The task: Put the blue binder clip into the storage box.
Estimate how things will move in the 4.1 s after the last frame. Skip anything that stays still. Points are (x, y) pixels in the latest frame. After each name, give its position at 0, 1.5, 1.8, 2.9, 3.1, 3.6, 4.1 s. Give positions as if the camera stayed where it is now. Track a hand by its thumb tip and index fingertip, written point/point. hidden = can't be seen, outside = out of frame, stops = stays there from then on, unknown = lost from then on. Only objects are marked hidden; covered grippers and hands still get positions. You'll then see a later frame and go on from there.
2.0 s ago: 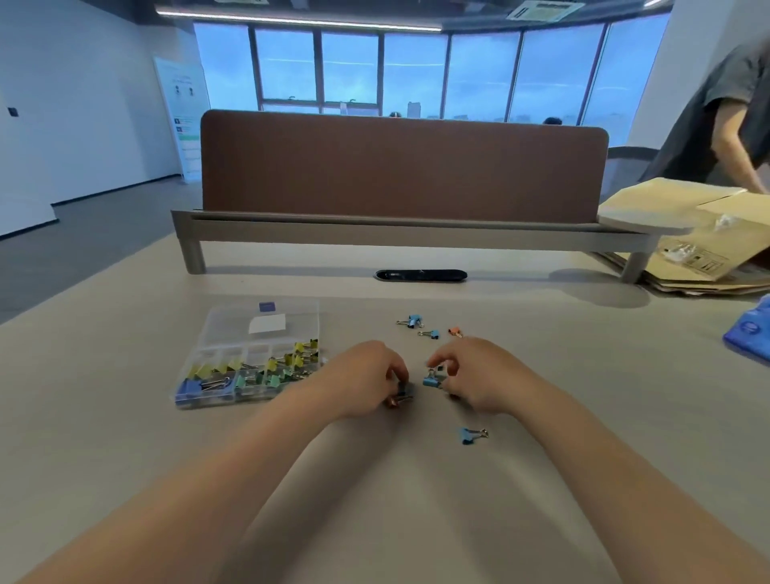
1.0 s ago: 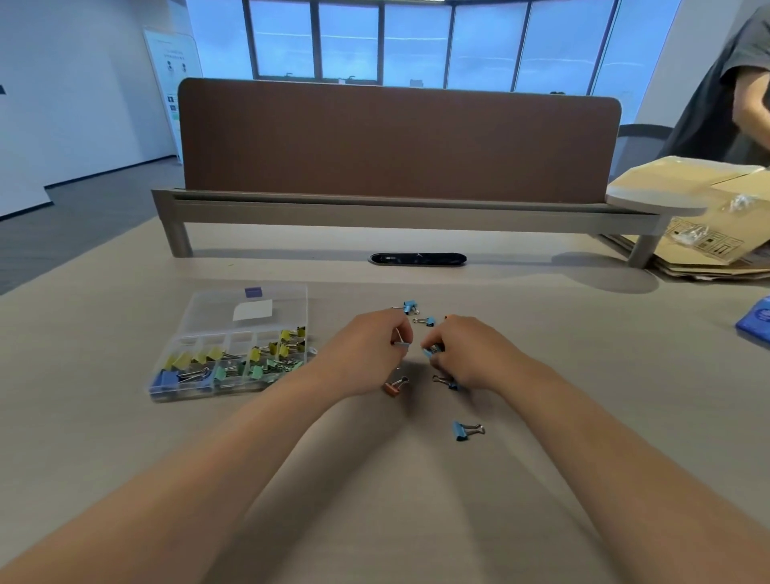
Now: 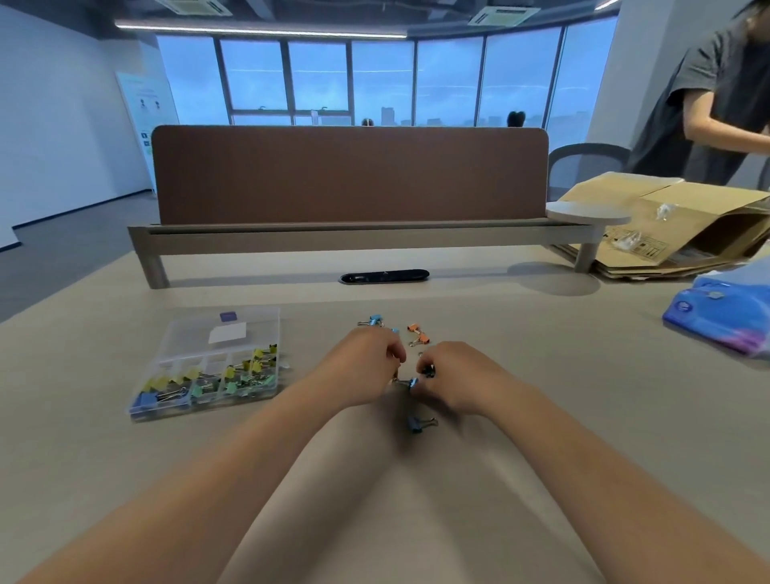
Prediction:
small blue binder clip: hidden (259, 321) (253, 325) (253, 328) (254, 327) (253, 327) (240, 324)
small blue binder clip: (430, 370) (280, 309) (274, 313) (274, 315) (274, 314) (273, 314) (261, 312)
left hand: (387, 351)/(404, 360) (230, 337)/(229, 342) (235, 338)/(235, 345) (240, 336)/(239, 346) (241, 341)/(238, 346) (236, 339)/(234, 353) (226, 310)/(221, 336)
right hand: (414, 383)/(424, 381) (259, 321)/(268, 322) (253, 327)/(259, 326) (252, 329)/(262, 330) (253, 329)/(262, 330) (252, 329)/(261, 330) (235, 324)/(246, 323)

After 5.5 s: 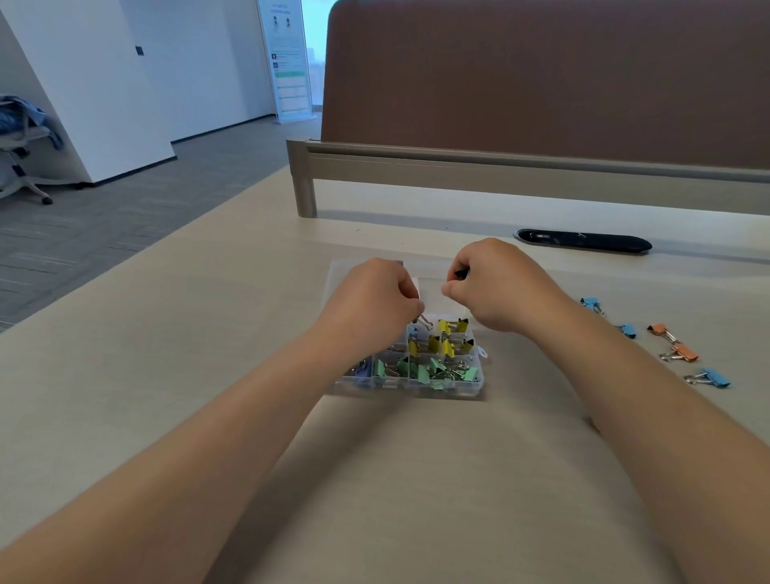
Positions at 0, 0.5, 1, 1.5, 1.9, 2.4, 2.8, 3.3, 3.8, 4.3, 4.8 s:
small blue binder clip: hidden hidden (447, 282) (440, 299) (441, 295) (435, 305) (430, 312) (428, 312) (431, 314) (429, 319) (431, 324)
left hand: (418, 297)/(418, 305) (425, 301)/(424, 309) (418, 306)/(419, 312) (411, 302)/(418, 314) (409, 304)/(418, 312) (414, 308)/(419, 315) (416, 312)/(413, 300) (410, 301)/(417, 307) (408, 300)/(416, 304) (414, 301)/(415, 302) (408, 304)/(418, 309)
right hand: (449, 279)/(453, 289) (449, 279)/(455, 291) (448, 274)/(441, 292) (434, 282)/(439, 297) (435, 280)/(435, 290) (429, 293)/(434, 299) (424, 300)/(428, 305) (435, 304)/(428, 313) (430, 301)/(426, 313) (434, 308)/(432, 315) (438, 310)/(428, 317)

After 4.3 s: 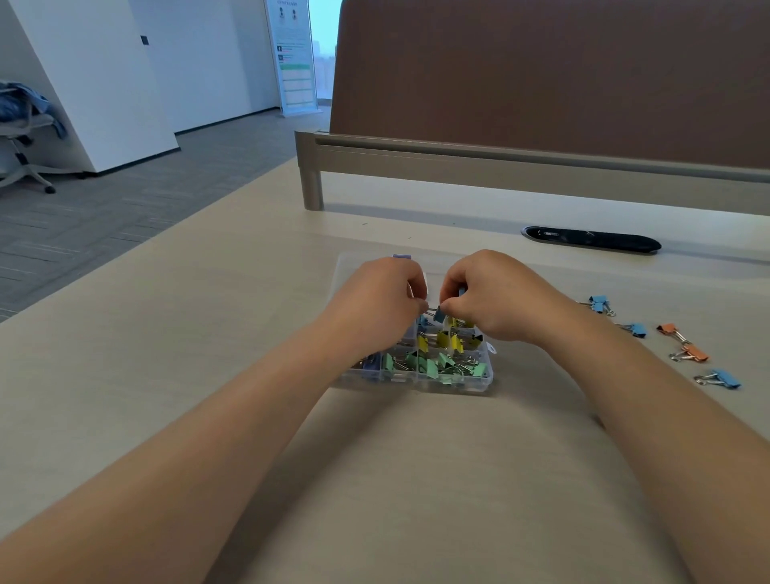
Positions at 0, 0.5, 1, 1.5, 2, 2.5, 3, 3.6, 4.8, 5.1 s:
small blue binder clip: hidden hidden hidden hidden outside outside (743, 421) (620, 336) (395, 317) (393, 322)
small blue binder clip: (723, 379) (723, 379) (723, 379) (723, 379) (723, 379) (723, 379) (710, 379) (623, 324) (422, 286) (422, 284)
left hand: (423, 296)/(424, 297) (417, 299)/(427, 304) (417, 299)/(427, 305) (452, 270)/(452, 286) (740, 422)/(711, 403) outside/(736, 482) (719, 406)/(726, 410) (595, 320)/(606, 322) (403, 296)/(405, 302) (401, 297)/(403, 303)
right hand: (443, 302)/(441, 310) (447, 305)/(437, 312) (443, 304)/(438, 314) (492, 281)/(476, 284) (760, 377)/(758, 397) outside (732, 379)/(720, 374) (620, 335)/(640, 338) (421, 282)/(424, 288) (420, 280)/(423, 284)

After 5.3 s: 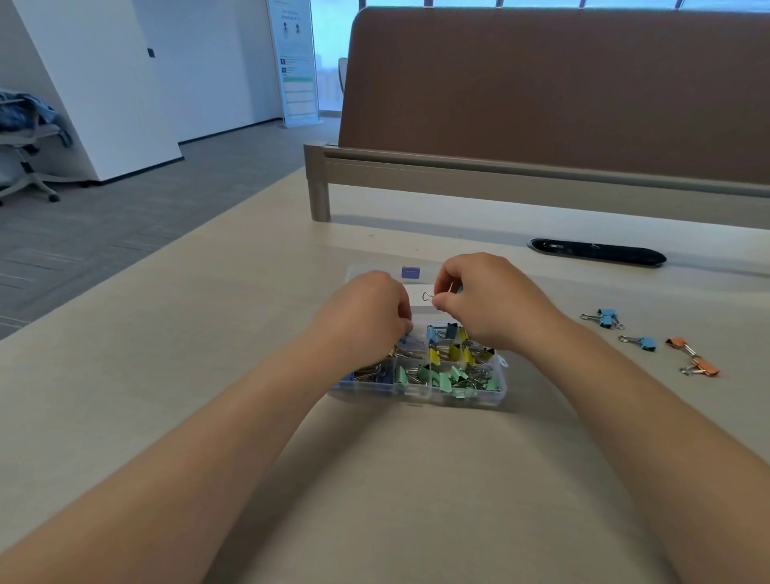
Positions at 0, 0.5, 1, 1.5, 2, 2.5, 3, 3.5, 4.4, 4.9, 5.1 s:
small blue binder clip: (433, 296) (434, 298) (432, 296) (419, 291) (406, 296) (408, 305) (408, 299) (408, 323) (405, 334) stops
small blue binder clip: hidden hidden hidden (447, 287) (442, 284) (446, 281) (453, 284) (459, 277) (427, 304) (423, 308) (416, 313)
left hand: (409, 315)/(408, 317) (421, 306)/(405, 322) (421, 298)/(407, 318) (413, 267)/(413, 297) (399, 275)/(402, 271) (410, 286)/(408, 273) (404, 287)/(409, 287) (407, 304)/(410, 304) (408, 312)/(407, 312) (409, 309)/(412, 310) (395, 292)/(402, 290)
right hand: (431, 292)/(434, 297) (432, 293)/(434, 296) (432, 290)/(431, 297) (415, 290)/(426, 295) (415, 288)/(415, 292) (412, 285)/(415, 277) (417, 283)/(425, 294) (448, 285)/(442, 270) (422, 291)/(424, 296) (420, 298)/(422, 303) (414, 303)/(416, 308)

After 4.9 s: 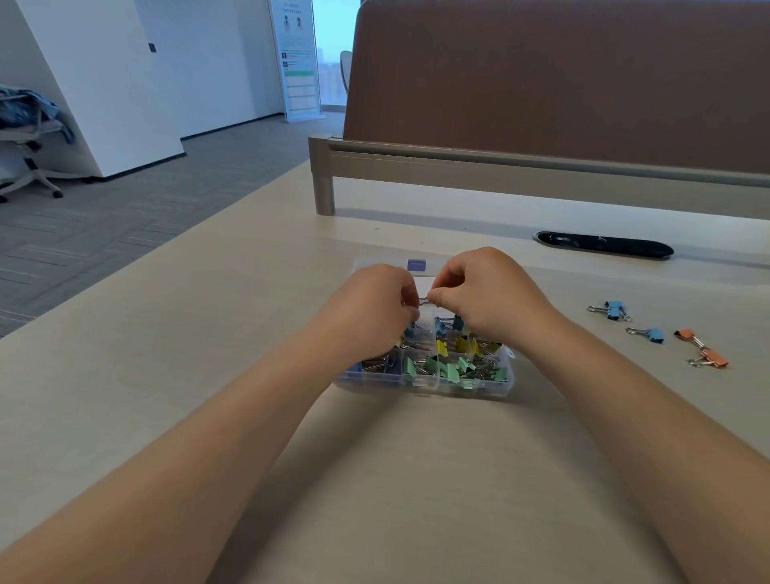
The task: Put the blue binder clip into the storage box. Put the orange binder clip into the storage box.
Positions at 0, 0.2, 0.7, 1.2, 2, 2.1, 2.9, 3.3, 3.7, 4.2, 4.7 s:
small blue binder clip: (430, 300) (423, 305) (421, 310) (425, 315) (426, 320) stops
small blue binder clip: (651, 335) (651, 335) (651, 335) (651, 335) (651, 335) (651, 335) (651, 335) (651, 335) (653, 326) (625, 305) (624, 320)
small blue binder clip: (617, 307) (617, 307) (617, 307) (617, 307) (617, 307) (617, 307) (617, 307) (617, 307) (617, 307) (610, 307) (550, 302)
left hand: (416, 301)/(419, 302) (402, 284)/(408, 282) (403, 290)/(409, 298) (404, 293)/(410, 301) (409, 301)/(417, 307) (409, 295)/(418, 303) (610, 287)/(612, 306) (615, 307)/(618, 307) (612, 309)/(608, 309) (620, 302)/(608, 300) (599, 295)/(613, 307)
right hand: (427, 290)/(429, 295) (421, 295)/(423, 300) (422, 298)/(416, 302) (424, 306)/(419, 309) (429, 303)/(420, 312) (429, 294)/(421, 305) (667, 308)/(654, 320) (667, 331)/(645, 311) (669, 331)/(648, 323) (631, 312)/(613, 317) (631, 328)/(623, 320)

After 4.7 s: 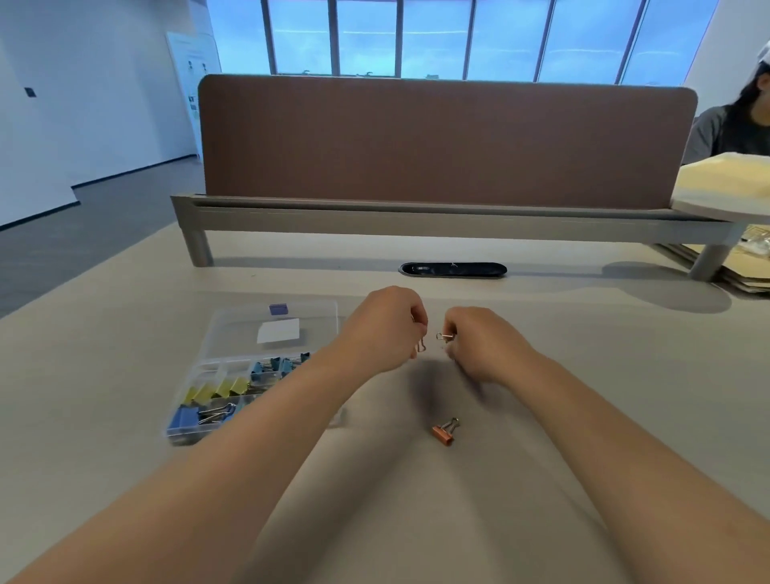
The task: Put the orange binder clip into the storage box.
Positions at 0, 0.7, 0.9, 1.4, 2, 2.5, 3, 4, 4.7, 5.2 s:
small blue binder clip: (448, 337) (292, 318) (266, 316) (263, 319) (261, 316) (262, 316) (260, 318) (247, 319) (247, 325) (248, 325)
small blue binder clip: (420, 341) (238, 339) (222, 348) (227, 367) (233, 370) (227, 372) (221, 376) (221, 376) (221, 376) hidden
small blue binder clip: (391, 329) (286, 336) (260, 333) (258, 334) (257, 330) (258, 330) (256, 332) (228, 336) (235, 358) (239, 372)
left hand: (413, 322)/(423, 330) (229, 322)/(238, 324) (216, 331)/(221, 334) (228, 348)/(230, 353) (236, 353)/(237, 354) (233, 350)/(238, 352) (237, 351)/(236, 355) (214, 328)/(232, 323) (223, 340)/(234, 342) (234, 351)/(238, 355)
right hand: (455, 343)/(450, 337) (289, 323)/(280, 326) (265, 319)/(252, 319) (260, 322)/(249, 326) (258, 319)/(248, 322) (257, 320)/(249, 319) (256, 322)/(246, 323) (247, 318)/(245, 322) (248, 319)/(248, 329) (250, 318)/(248, 328)

